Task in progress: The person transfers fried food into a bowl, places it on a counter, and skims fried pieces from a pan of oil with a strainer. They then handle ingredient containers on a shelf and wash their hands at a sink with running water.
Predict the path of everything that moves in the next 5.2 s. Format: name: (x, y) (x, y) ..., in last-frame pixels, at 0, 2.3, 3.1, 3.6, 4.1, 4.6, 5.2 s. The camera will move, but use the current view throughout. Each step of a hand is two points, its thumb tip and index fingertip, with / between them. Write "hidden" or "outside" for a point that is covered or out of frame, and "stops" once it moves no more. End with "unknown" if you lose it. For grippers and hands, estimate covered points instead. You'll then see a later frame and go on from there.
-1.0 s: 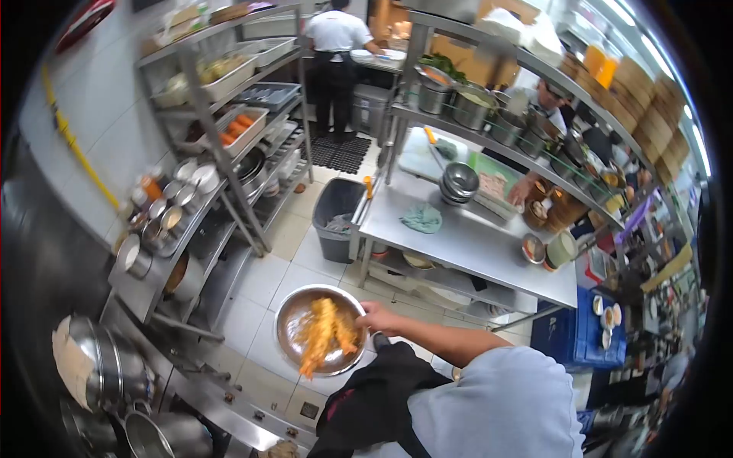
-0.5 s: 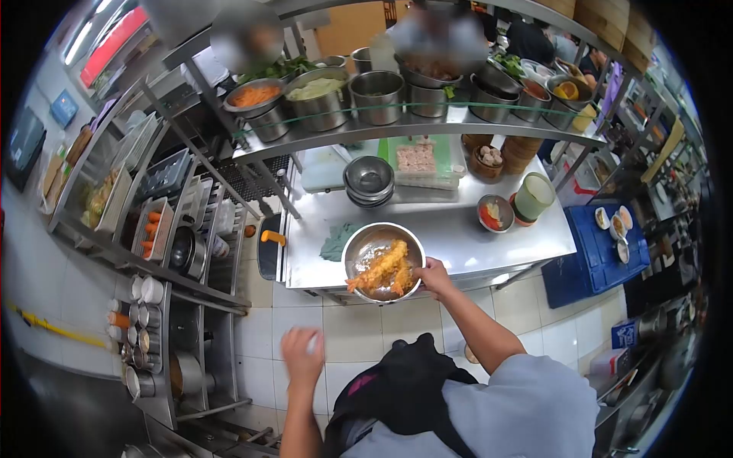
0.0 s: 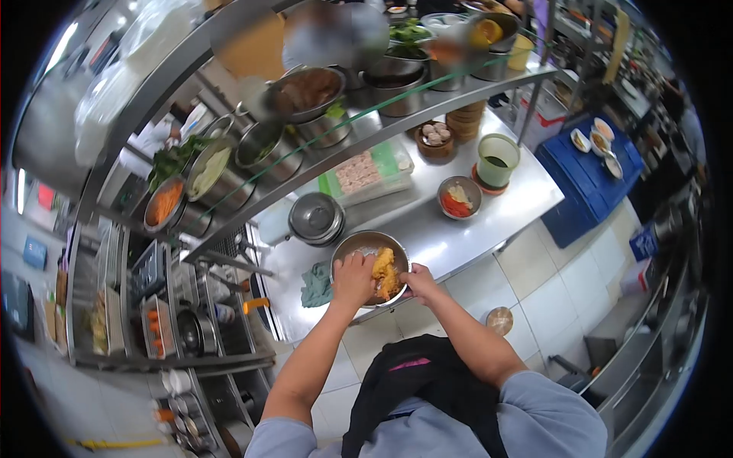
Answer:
round steel strainer bowl: (370, 269) (365, 252) stops
fried tempura shrimp: (389, 283) hidden hidden hidden (381, 256) stops
fried tempura shrimp: (380, 266) hidden hidden (356, 258) stops
left hand: (374, 276)/(372, 259) (353, 213)/(348, 206) (349, 236)/(345, 232) (340, 217)/(338, 215) (384, 354)/(387, 352) (266, 215)/(267, 220) (255, 248)/(253, 243)
right hand: (400, 274)/(399, 269) (457, 277)/(458, 273) (458, 274)/(457, 271) (456, 270)/(455, 266) (455, 268)/(450, 260) (454, 286)/(448, 275) (444, 311)/(443, 305)

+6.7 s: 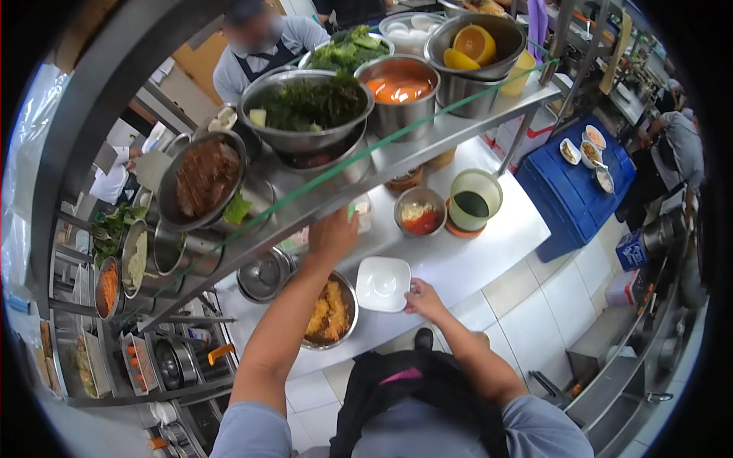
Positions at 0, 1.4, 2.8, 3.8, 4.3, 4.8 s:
fried tempura shrimp: (311, 301) (311, 301) (315, 299) (311, 297) (338, 279) (365, 268)
fried tempura shrimp: (337, 315) (331, 323) (316, 329) stops
fried tempura shrimp: (317, 317) (306, 315) (297, 303) stops
left hand: (362, 211)/(359, 195) (305, 342)/(298, 339) (287, 327)/(284, 321) (271, 359)/(268, 352) (282, 346)/(280, 338) (293, 340)/(291, 333)
right hand: (407, 292)/(407, 279) (413, 278)/(411, 265) (322, 313)/(326, 299) (320, 311)/(319, 282) (349, 297)/(350, 272) (375, 285)/(378, 266)

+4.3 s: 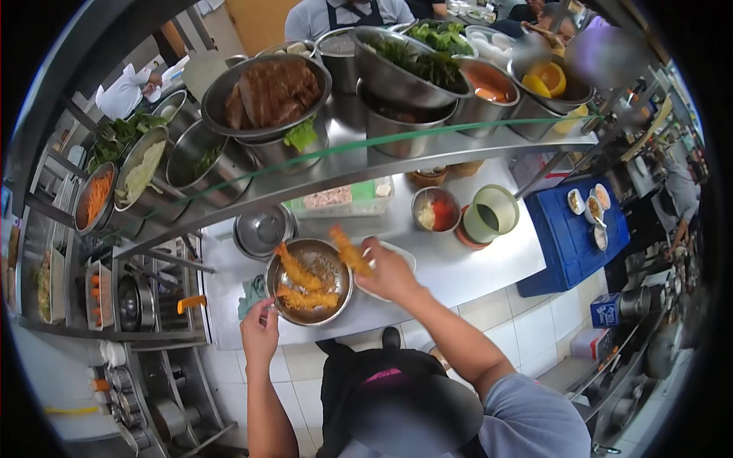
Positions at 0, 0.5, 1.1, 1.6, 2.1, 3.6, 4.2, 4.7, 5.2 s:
fried tempura shrimp: (349, 252) (372, 250) (379, 255) (379, 256) stops
fried tempura shrimp: (307, 299) (307, 299) (310, 299) (312, 299) (315, 292) (384, 270) (380, 269) (383, 272) (388, 271)
left hand: (273, 308)/(272, 300) (286, 305)/(285, 297) (279, 294)/(278, 281) (278, 293)/(277, 286) (294, 284)/(289, 279) (387, 244)/(387, 240) (328, 290)/(327, 289) (360, 244)/(358, 240) (371, 249)/(373, 245)
right hand: (360, 272)/(368, 247) (379, 269)/(387, 250) (379, 273)/(389, 252) (377, 266)/(380, 258) (404, 282)/(407, 274) (404, 274)/(407, 259) (408, 280)/(413, 270) (402, 292)/(403, 282) (404, 289)/(403, 279)

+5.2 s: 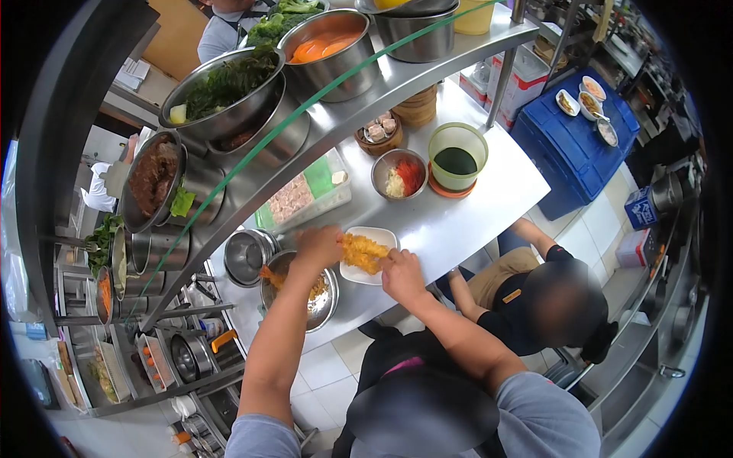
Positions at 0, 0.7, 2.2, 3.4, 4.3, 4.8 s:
fried tempura shrimp: (361, 259) (364, 259) (357, 253) (366, 246) stops
fried tempura shrimp: (278, 279) (278, 279) (290, 285) (355, 244) (352, 254) (357, 250)
left hand: (336, 244)/(338, 239) (351, 225)/(350, 224) (288, 276)/(278, 283) (363, 252)/(352, 248) (361, 270)/(336, 253) (362, 265)/(355, 267)
right hand: (388, 270)/(384, 260) (386, 254)/(378, 246) (384, 260)/(368, 253) (382, 268)/(379, 252) (364, 271)/(366, 248) (362, 264)/(373, 248)

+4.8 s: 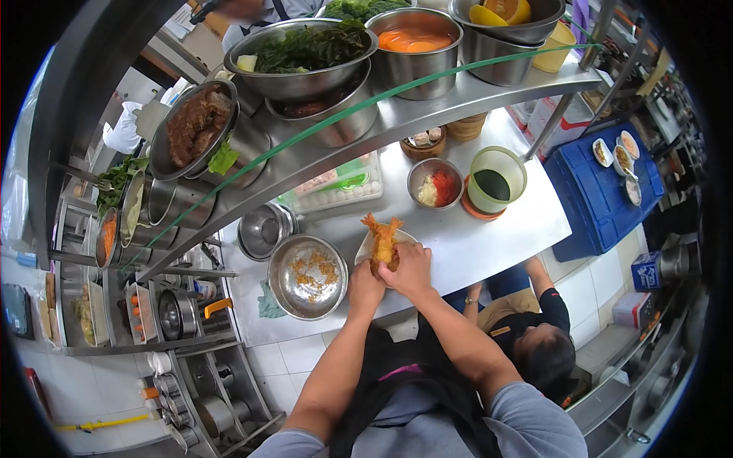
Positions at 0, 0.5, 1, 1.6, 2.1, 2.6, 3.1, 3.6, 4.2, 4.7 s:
white square dish: (385, 253) (385, 253) (385, 253) (385, 253) (385, 253) (385, 253) (385, 253) (385, 258) (404, 265) (382, 340)
fried tempura shrimp: (380, 237) (379, 237) (378, 237) (379, 238) (375, 239) (372, 237) (372, 237) (386, 246) (409, 252) (389, 324)
fried tempura shrimp: (387, 243) (385, 243) (387, 245) (388, 247) (386, 246) (381, 242) (381, 243) (376, 251) (398, 256) (374, 324)
fried tempura shrimp: (379, 248) (380, 249) (378, 251) (381, 251) (379, 250) (375, 247) (374, 249) (381, 247) (403, 252) (386, 324)
left hand: (381, 264)/(373, 264) (376, 265)/(368, 249) (373, 269)/(367, 251) (377, 266)/(367, 252) (378, 268)/(369, 256) (376, 266)/(367, 252) (374, 268)/(364, 248) (375, 315)/(369, 295) (336, 383)/(338, 377) (309, 379)/(309, 376)
right hand: (383, 263)/(396, 250) (381, 264)/(393, 244) (392, 270)/(395, 248) (402, 256)/(404, 241) (399, 256)/(401, 236) (381, 266)/(388, 244) (379, 268)/(388, 247) (412, 249)/(412, 239) (434, 266)/(436, 253) (419, 347)/(424, 333)

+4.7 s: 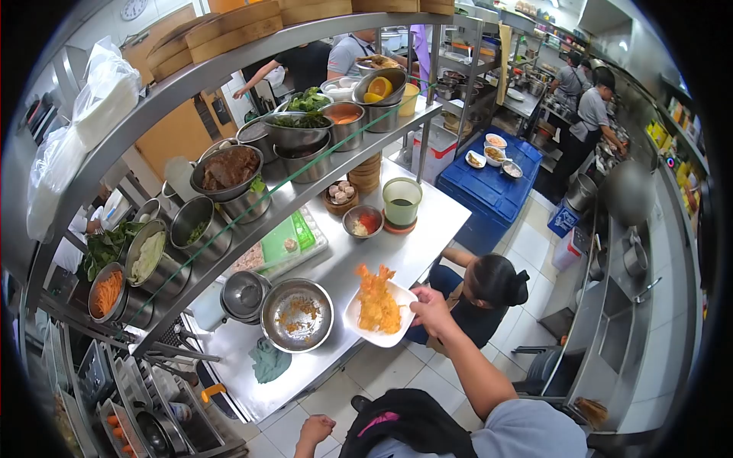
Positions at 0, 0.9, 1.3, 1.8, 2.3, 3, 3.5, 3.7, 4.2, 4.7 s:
white square dish: (381, 313) (297, 436) (203, 452) (161, 398) (148, 332) (163, 238) (190, 200) (203, 188) (234, 152) (265, 113)
fried tempura shrimp: (380, 300) (277, 435) (183, 451) (147, 394) (137, 326) (156, 229) (185, 192) (198, 180) (231, 139) (261, 107)
fried tempura shrimp: (370, 303) (270, 438) (181, 454) (145, 398) (135, 329) (153, 231) (182, 191) (195, 179) (228, 138) (258, 107)
fried tempura shrimp: (378, 301) (278, 438) (185, 453) (147, 396) (137, 327) (155, 230) (184, 191) (197, 179) (230, 144) (260, 106)
left hand: (333, 423)/(331, 423) (251, 452)/(253, 434) outside/(177, 456) (143, 408)/(141, 400) (132, 338)/(132, 332) (146, 236)/(150, 231) (174, 195)/(179, 192) (187, 182)/(192, 180) (221, 147)/(226, 145) (253, 110)/(255, 110)
right hand: (410, 303)/(407, 293) (310, 437)/(299, 423) (197, 447)/(199, 439) (193, 353)/(195, 337) (233, 352)/(244, 343) (175, 366)/(182, 370) (161, 296)/(161, 300) (180, 229)/(183, 230) (198, 218)/(200, 219) (237, 200)/(240, 200)

